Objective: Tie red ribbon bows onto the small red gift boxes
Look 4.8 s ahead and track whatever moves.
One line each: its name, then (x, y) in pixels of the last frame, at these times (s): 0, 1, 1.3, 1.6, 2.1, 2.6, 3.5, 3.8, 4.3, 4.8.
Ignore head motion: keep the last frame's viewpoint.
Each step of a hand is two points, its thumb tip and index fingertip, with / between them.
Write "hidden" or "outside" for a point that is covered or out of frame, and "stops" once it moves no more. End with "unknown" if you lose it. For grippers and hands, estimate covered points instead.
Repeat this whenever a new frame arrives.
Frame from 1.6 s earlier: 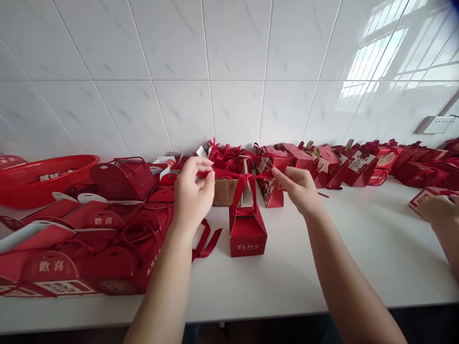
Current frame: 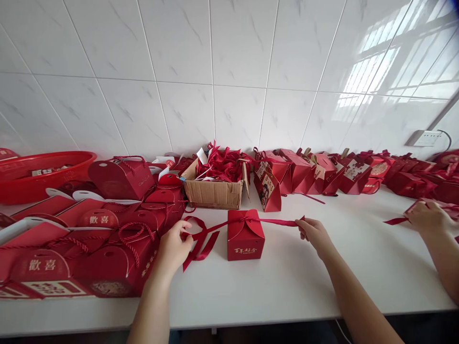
small red gift box: (245, 237) (250, 238) (250, 238) (250, 238) (255, 244) (254, 243) (251, 242) stops
red satin ribbon: (245, 220) (248, 221) (251, 217) (258, 198) (272, 190) (277, 216) (260, 221) (251, 224) stops
left hand: (190, 238)/(192, 229) (181, 199)/(183, 190) (230, 143)/(233, 120) (257, 135)/(256, 115) (267, 222)/(264, 211) (266, 230)/(262, 218) (253, 227)/(245, 209) (235, 227)/(225, 241) (228, 231)/(225, 235) (211, 260)/(205, 261)
right hand: (295, 220)/(300, 231) (311, 192)/(310, 203) (291, 159)/(299, 172) (269, 147)/(268, 156) (280, 146)/(280, 160) (304, 182)/(302, 190) (300, 198)/(298, 199) (297, 198)/(295, 201) (295, 200)/(294, 203) (300, 199)/(296, 202)

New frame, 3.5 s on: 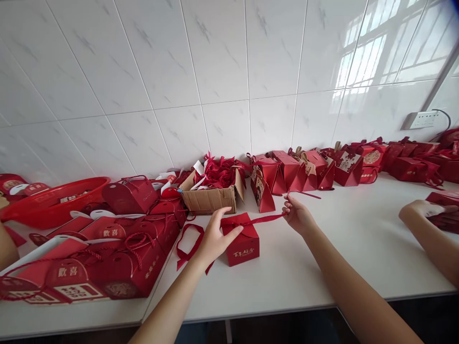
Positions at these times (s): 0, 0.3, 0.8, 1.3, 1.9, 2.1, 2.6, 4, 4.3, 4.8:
red satin ribbon: (250, 222) (241, 224) (240, 225) (239, 225) (233, 225) (234, 218) (229, 202) (228, 226) stops
left hand: (241, 226)/(234, 211) (224, 228)/(217, 242) (218, 232)/(217, 237) (204, 260)/(201, 262) (193, 192)/(194, 191) (214, 167)/(214, 171) (223, 157)/(223, 163) (234, 230)/(232, 234) (233, 230)/(234, 228) (232, 231)/(234, 228)
right hand: (287, 195)/(286, 197) (284, 197)/(284, 199) (283, 198)/(284, 201) (287, 197)/(285, 200) (276, 164)/(277, 168) (246, 153)/(245, 156) (229, 153)/(231, 155) (230, 236)/(226, 218) (230, 235)/(228, 217) (234, 227)/(232, 226)

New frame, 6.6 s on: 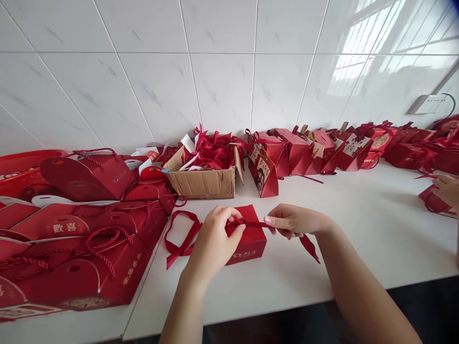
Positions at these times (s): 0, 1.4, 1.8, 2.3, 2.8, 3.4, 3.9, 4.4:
small red gift box: (246, 238) (243, 243) (242, 245) (239, 241) (238, 242) stops
red satin ribbon: (255, 224) (245, 215) (243, 216) (245, 212) (248, 214) (246, 216) stops
left hand: (240, 225)/(241, 224) (242, 216)/(243, 214) (240, 215)/(242, 216) (232, 222)/(217, 229) (231, 216)/(231, 227) (220, 225)/(217, 224) (234, 220)/(217, 237) (231, 224)/(212, 239)
right hand: (261, 224)/(276, 233) (248, 225)/(247, 221) (243, 220)/(242, 219) (247, 211)/(244, 215) (247, 213)/(245, 220) (245, 215)/(243, 223) (245, 212)/(245, 220) (247, 213)/(248, 221)

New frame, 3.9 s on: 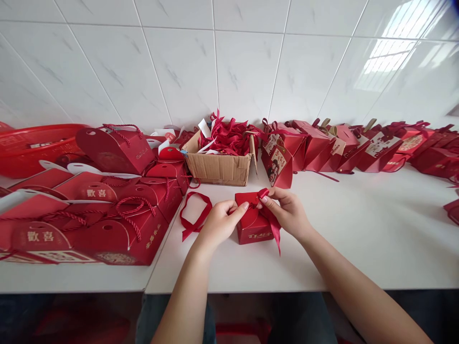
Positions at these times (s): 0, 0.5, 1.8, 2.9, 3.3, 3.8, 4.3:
small red gift box: (255, 221) (254, 221) (260, 226) (255, 229) (255, 229) (253, 230) (252, 232)
red satin ribbon: (261, 202) (264, 202) (267, 195) (258, 201) (255, 201) (254, 206) (252, 206)
left hand: (248, 203)/(230, 217) (246, 206)/(226, 218) (286, 165)/(280, 171) (254, 203)/(254, 204) (252, 202)/(252, 205) (251, 201)/(251, 204) (250, 207)/(249, 208)
right hand: (261, 197)/(259, 204) (263, 197)/(262, 206) (259, 206)/(268, 217) (254, 209)/(260, 219) (259, 204)/(259, 200) (259, 204)/(252, 204) (259, 207)/(253, 207)

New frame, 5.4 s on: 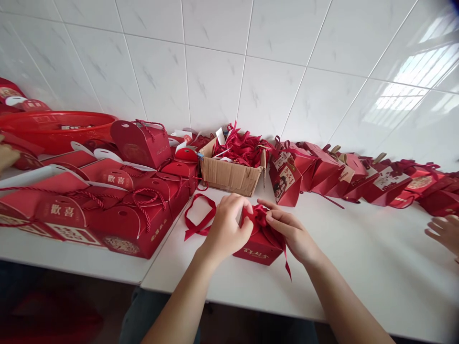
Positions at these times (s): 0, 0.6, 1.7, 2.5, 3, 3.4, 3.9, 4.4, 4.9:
red satin ribbon: (258, 216) (262, 216) (261, 217) (257, 220) (256, 220) (256, 224) (256, 225) (259, 228) (260, 226)
left hand: (247, 217)/(252, 216) (260, 227)/(260, 225) (264, 226)/(256, 225) (253, 219)/(248, 222) (254, 215)/(246, 221) (256, 220)/(247, 225) (255, 216)/(252, 224) (258, 221)/(249, 223) (260, 225)/(247, 222)
right hand: (266, 216)/(266, 230) (265, 217)/(264, 230) (264, 216)/(263, 230) (268, 211)/(260, 223) (264, 221)/(262, 216) (269, 229)/(266, 216) (277, 204)/(268, 203) (264, 220)/(258, 210) (265, 218)/(265, 221)

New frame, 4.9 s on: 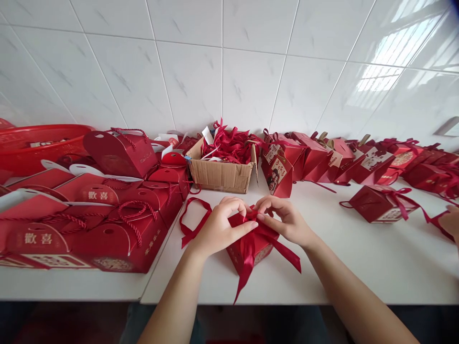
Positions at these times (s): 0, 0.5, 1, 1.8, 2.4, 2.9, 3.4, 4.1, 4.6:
left hand: (255, 223)/(241, 222) (256, 215)/(240, 222) (256, 219)/(234, 224) (253, 213)/(244, 225) (249, 205)/(246, 221) (248, 204)/(242, 218) (259, 219)/(245, 217) (258, 219)/(242, 217) (260, 225)/(244, 221)
right hand: (259, 216)/(259, 218) (259, 217)/(260, 219) (265, 209)/(267, 211) (267, 203)/(269, 201) (240, 261)/(229, 242) (249, 253)/(238, 248) (272, 261)/(258, 260) (268, 226)/(263, 216) (264, 207)/(264, 213)

